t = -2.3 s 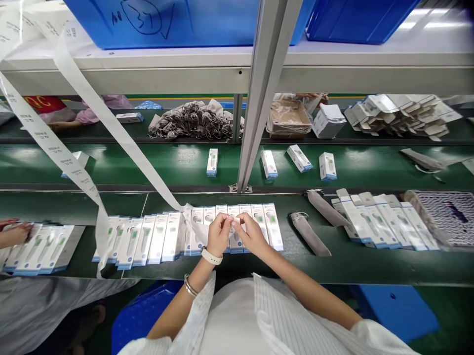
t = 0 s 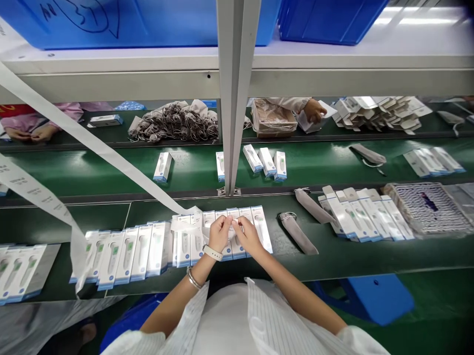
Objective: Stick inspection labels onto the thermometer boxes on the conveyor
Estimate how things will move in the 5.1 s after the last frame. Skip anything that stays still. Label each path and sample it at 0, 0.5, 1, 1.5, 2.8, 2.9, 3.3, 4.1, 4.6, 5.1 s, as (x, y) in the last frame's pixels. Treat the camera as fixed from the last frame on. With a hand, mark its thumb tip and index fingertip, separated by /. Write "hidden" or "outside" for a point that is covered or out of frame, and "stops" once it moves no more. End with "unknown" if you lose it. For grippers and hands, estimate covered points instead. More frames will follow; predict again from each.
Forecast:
white QC label strip: (130, 170) (140, 172) (145, 173) (151, 175) (150, 179) (151, 180) (149, 174) (167, 169) (173, 173) (182, 166)
left hand: (231, 217)/(227, 229) (239, 211)/(239, 214) (240, 211)/(241, 212) (242, 214)/(243, 214) (235, 210)/(236, 216) (235, 210)/(236, 216) (229, 212)/(227, 224) (251, 213)/(251, 216) (252, 209)/(251, 217) (243, 205)/(242, 212)
right hand: (235, 223)/(237, 228) (244, 213)/(242, 214) (244, 213)/(240, 209) (246, 214)/(245, 216) (244, 209)/(239, 206) (244, 212)/(237, 207) (237, 217)/(232, 209) (257, 215)/(256, 215) (256, 208)/(254, 210) (250, 210)/(244, 205)

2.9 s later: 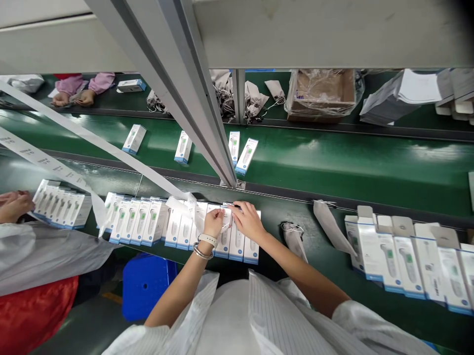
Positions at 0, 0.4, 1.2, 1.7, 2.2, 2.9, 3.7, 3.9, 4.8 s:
white QC label strip: (137, 166) (134, 160) (134, 164) (154, 164) (162, 157) (153, 173) (152, 166) stops
left hand: (226, 209)/(226, 216) (219, 210)/(213, 223) (234, 225)/(234, 226) (242, 216)/(241, 223) (230, 210)/(230, 216) (241, 213)/(240, 217) (235, 213)/(232, 222) (233, 215)/(232, 222) (248, 222)/(250, 218)
right hand: (236, 214)/(229, 207) (227, 217)/(225, 206) (242, 228)/(242, 227) (247, 215)/(247, 216) (243, 215)/(238, 206) (255, 243)/(248, 239) (244, 222)/(239, 212) (240, 220)/(239, 207) (253, 223)/(252, 221)

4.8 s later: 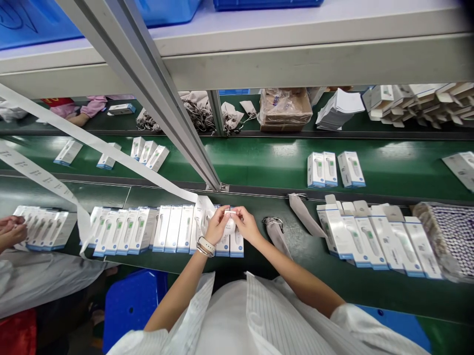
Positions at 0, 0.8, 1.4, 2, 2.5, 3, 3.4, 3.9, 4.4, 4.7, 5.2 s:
white QC label strip: (141, 170) (150, 173) (154, 175) (111, 160) (99, 161) (72, 199) (76, 184) (128, 158) (140, 158) (140, 165) (116, 189)
long row of thermometer boxes: (197, 231) (197, 231) (197, 231) (198, 231) (202, 231) (210, 230) (185, 234) stops
small bunch of thermometer boxes: (99, 229) (99, 229) (99, 229) (99, 229) (99, 229) (99, 229) (99, 229) (94, 229) (106, 226) (98, 225) (80, 251)
left hand: (229, 214)/(231, 211) (235, 211)/(235, 217) (237, 210)/(237, 215) (220, 219)/(222, 225) (175, 238)/(181, 241) (128, 292)/(150, 286) (90, 270)/(110, 271) (81, 212)/(75, 207) (101, 231)/(92, 216) (101, 225)/(85, 212) (75, 243)/(68, 221)
right hand: (233, 215)/(232, 214) (238, 210)/(240, 217) (247, 217)/(237, 209) (236, 220)/(237, 208) (223, 235)/(232, 220) (215, 230)/(232, 219) (139, 260)/(153, 238) (155, 237)/(166, 232) (157, 230)/(167, 228) (158, 229)/(168, 225) (166, 216)/(173, 210)

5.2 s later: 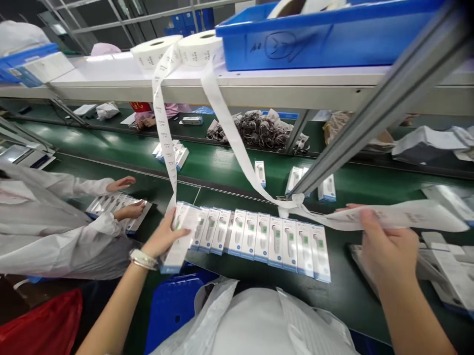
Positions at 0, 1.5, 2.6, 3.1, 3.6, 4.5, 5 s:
white QC label strip: (256, 182) (200, 157) (210, 147) (203, 150) (205, 158) (203, 155) (209, 153)
small bunch of thermometer boxes: (180, 237) hidden (192, 226) stops
left hand: (189, 227)/(178, 205) (211, 213)/(204, 215) (256, 208)/(253, 219) (241, 205)/(238, 211) (259, 212)/(257, 218) (250, 208)/(249, 216) (265, 218)/(264, 213)
right hand: (358, 213)/(345, 210) (222, 201)/(219, 186) (261, 213)/(263, 220) (262, 218)/(261, 211) (265, 226)/(258, 210) (258, 214)/(257, 208) (269, 219)/(268, 216)

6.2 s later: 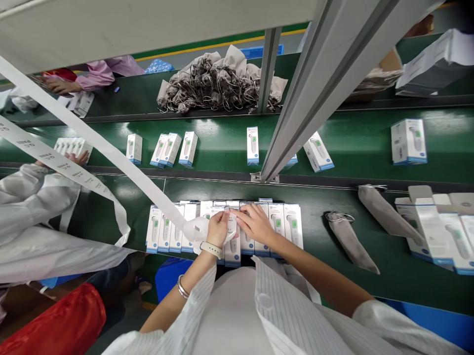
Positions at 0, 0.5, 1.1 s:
white QC label strip: (133, 174) (123, 157) (140, 167)
left hand: (231, 210)/(232, 217) (211, 214)/(213, 226) (214, 248)/(213, 258)
right hand: (239, 220)/(230, 212) (233, 225)/(227, 207) (227, 241)/(239, 218)

